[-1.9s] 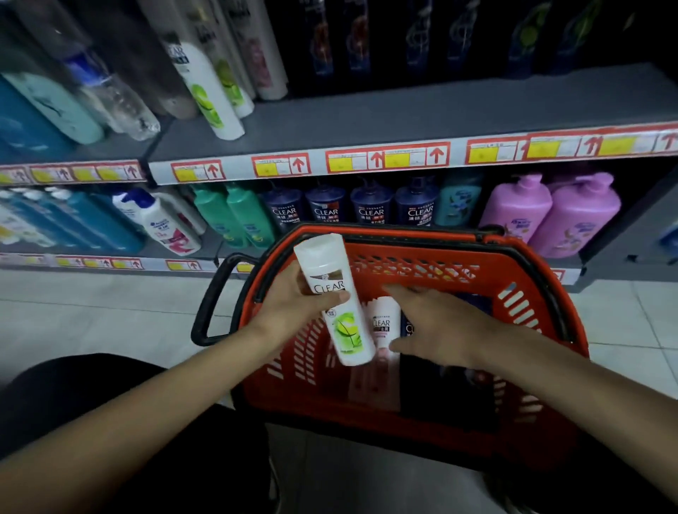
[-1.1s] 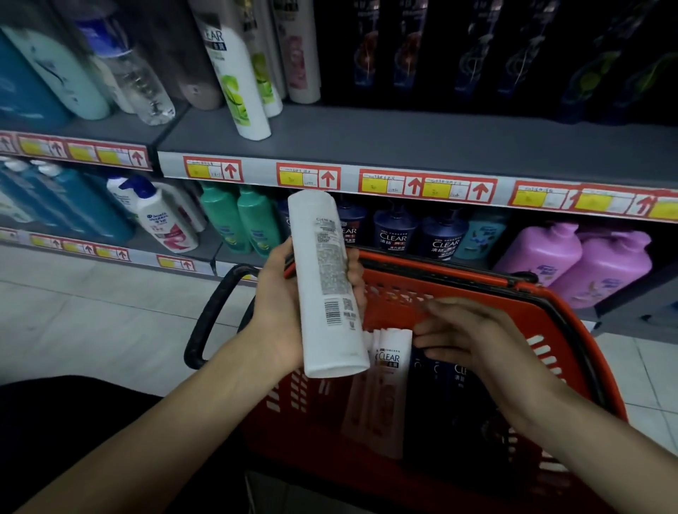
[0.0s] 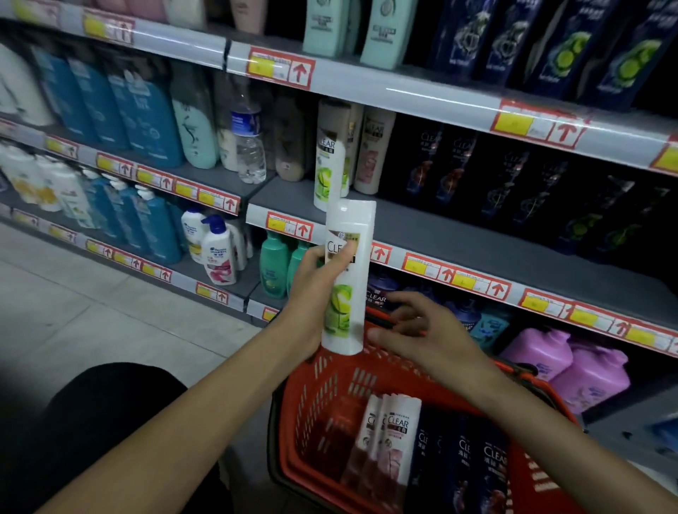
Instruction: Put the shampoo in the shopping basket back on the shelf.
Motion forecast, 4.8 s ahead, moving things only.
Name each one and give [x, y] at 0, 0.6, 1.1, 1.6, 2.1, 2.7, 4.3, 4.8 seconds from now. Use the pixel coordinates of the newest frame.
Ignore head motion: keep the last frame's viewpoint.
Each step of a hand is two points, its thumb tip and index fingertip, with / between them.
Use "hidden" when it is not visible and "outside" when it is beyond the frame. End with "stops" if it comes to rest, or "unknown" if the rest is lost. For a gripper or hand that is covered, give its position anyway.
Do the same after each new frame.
white Clear shampoo bottle with green label: [345, 277] [339, 184] [325, 153] [319, 161] stops
white Clear shampoo bottle with pink label: [397, 450] [397, 450] [397, 450] [397, 450] [397, 450] [397, 450] [408, 444] [424, 431]
left hand: [353, 246]/[345, 259] [318, 192]/[322, 179] [310, 190]/[316, 172] [307, 201]/[317, 182] [308, 212]/[316, 183] [362, 261]/[348, 213] [428, 448]/[401, 437] [462, 428]/[421, 392]
right hand: [368, 333]/[382, 299] [322, 220]/[338, 199] [310, 186]/[329, 163] [306, 193]/[325, 177] [312, 199]/[339, 180] [378, 265]/[409, 206] unknown

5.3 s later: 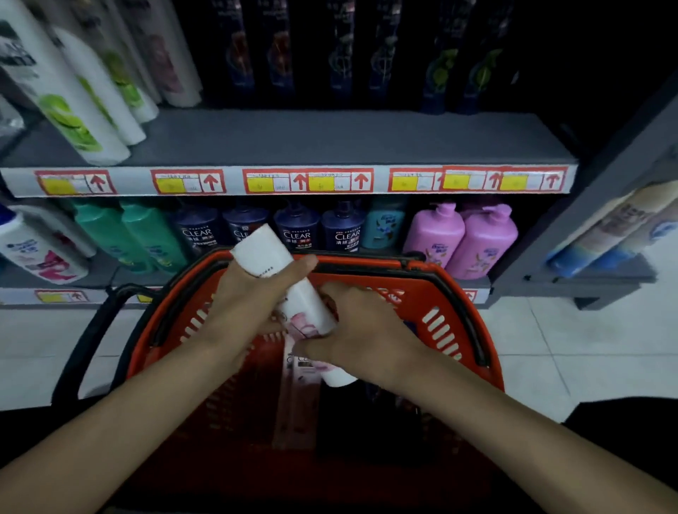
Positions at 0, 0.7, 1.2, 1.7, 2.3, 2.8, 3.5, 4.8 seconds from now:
white Clear shampoo bottle with pink label: [293, 305] [323, 302] [339, 273] [269, 215] [149, 74] [140, 41] [146, 26] [165, 73]
left hand: [323, 255]/[301, 264] [283, 219]/[306, 265] [288, 226]/[309, 257] [280, 202]/[282, 213] [126, 69]/[137, 87] [158, 110]/[141, 69] [182, 124]/[157, 79] [279, 326]/[266, 272]
right hand: [291, 348]/[313, 314] [318, 338]/[317, 304] [359, 289]/[328, 272] [255, 258]/[274, 185] [160, 150]/[169, 126] [144, 100]/[163, 76] [150, 86]/[180, 89] [347, 397]/[334, 299]

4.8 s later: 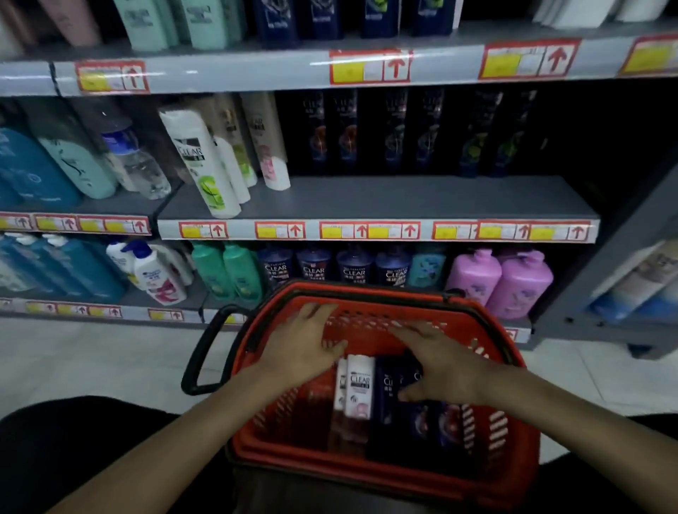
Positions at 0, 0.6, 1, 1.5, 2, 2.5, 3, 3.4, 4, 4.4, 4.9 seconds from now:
white Clear shampoo bottle with pink label: [358, 401] [358, 401] [360, 400] [345, 379] [339, 305] [345, 319] [372, 305] [380, 289] [343, 255] [317, 231] [258, 209]
left hand: [347, 340]/[336, 299] [366, 393]/[344, 394] [371, 388]/[344, 394] [356, 374]/[335, 362] [346, 298]/[333, 292] [359, 293]/[350, 297] [331, 262]/[343, 286] [339, 265]/[343, 278] [344, 249]/[347, 245] [306, 240]/[320, 243] [243, 208]/[271, 213]
right hand: [400, 400]/[389, 323] [436, 417]/[414, 397] [432, 414]/[417, 402] [408, 404]/[398, 385] [351, 354]/[355, 317] [341, 363]/[357, 322] [376, 329]/[358, 316] [391, 310]/[364, 293] [364, 277]/[350, 236] [328, 268]/[348, 226] [254, 246]/[275, 223]

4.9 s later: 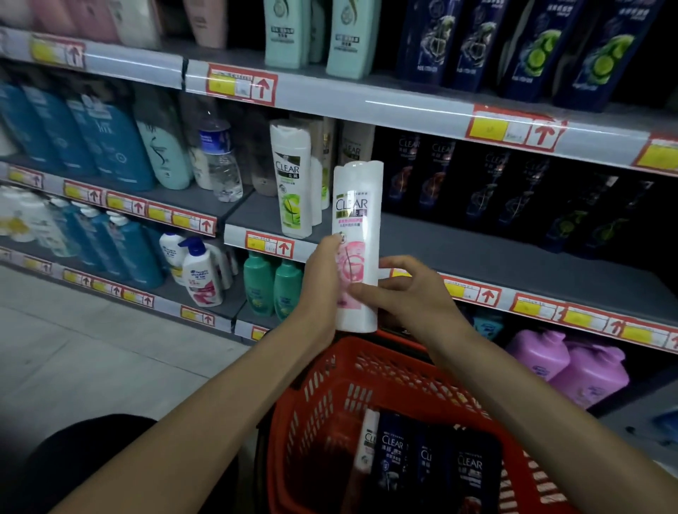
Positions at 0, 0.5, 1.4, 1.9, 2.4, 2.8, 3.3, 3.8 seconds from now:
white Clear shampoo bottle with pink label: [357, 246] [359, 193] [354, 177] stops
left hand: [342, 241]/[363, 250] [348, 222]/[345, 194] [338, 237]/[346, 200] [338, 248]/[333, 214] [384, 305]/[372, 245] [406, 424]/[403, 365] [378, 454]/[367, 423] [370, 449]/[368, 442]
right hand: [353, 288]/[372, 265] [347, 237]/[365, 212] [346, 209]/[362, 191] [372, 242]/[389, 213] [409, 318]/[440, 251] [451, 471]/[453, 380] [451, 513]/[431, 456] [466, 494]/[439, 444]

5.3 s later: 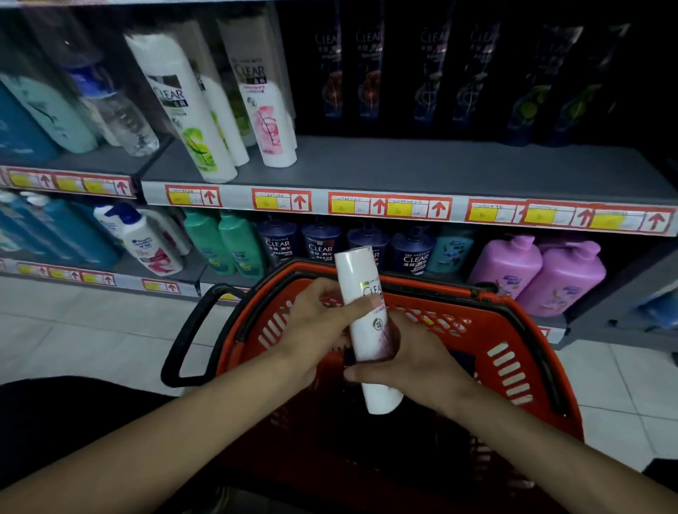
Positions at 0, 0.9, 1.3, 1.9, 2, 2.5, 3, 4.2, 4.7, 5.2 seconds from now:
white Clear shampoo bottle with pink label: [369, 330] [388, 309] [391, 307] [350, 260] [345, 259] [301, 234] [274, 163] [249, 104] [249, 116] [249, 116]
left hand: [379, 299]/[357, 293] [331, 243]/[337, 272] [324, 240]/[336, 267] [332, 232]/[347, 237] [337, 239]/[344, 228] [285, 218]/[297, 214] [241, 154]/[255, 148] [240, 163]/[237, 114] [249, 195]/[234, 151] [309, 248]/[284, 183]
right hand: [348, 375]/[363, 326] [385, 327]/[359, 307] [415, 320]/[346, 297] [329, 290]/[357, 239] [323, 294]/[359, 229] [293, 272]/[315, 227] [256, 209]/[279, 174] [239, 148]/[265, 121] [283, 190]/[300, 131] [346, 272]/[381, 156]

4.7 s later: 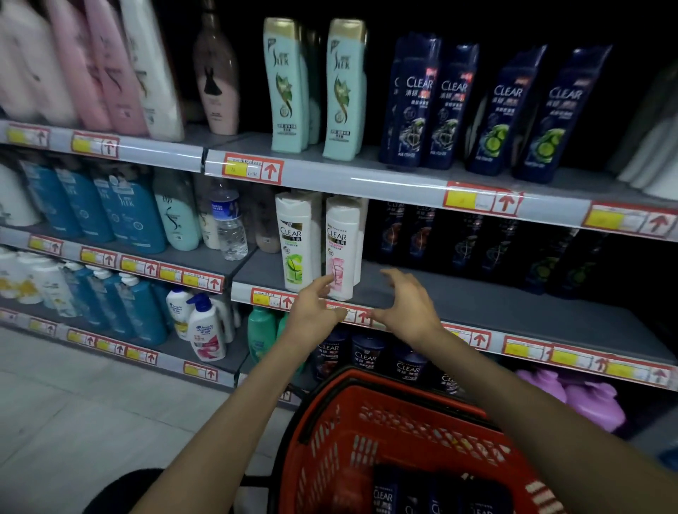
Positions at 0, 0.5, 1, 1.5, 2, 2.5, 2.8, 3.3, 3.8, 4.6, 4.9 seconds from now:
dark blue Clear shampoo bottle with red emblem: [485, 500] [485, 500] [485, 500] outside outside [481, 506] [441, 435] [443, 418] [480, 410] [470, 366] [444, 347]
left hand: [343, 314]/[332, 277] [405, 369]/[382, 314] [446, 483]/[430, 420] outside/[458, 510] outside [487, 493]/[470, 492] [456, 423]/[434, 411] [445, 382]/[432, 402] [416, 351]/[421, 379] [466, 372]/[463, 356] [446, 360]/[446, 341]
right hand: [368, 313]/[383, 271] [433, 394]/[455, 305] outside/[485, 447] outside outside outside/[488, 511] [457, 467]/[434, 441] [423, 464]/[437, 420] [474, 413]/[447, 405] [441, 387]/[464, 353] [428, 380]/[451, 347]

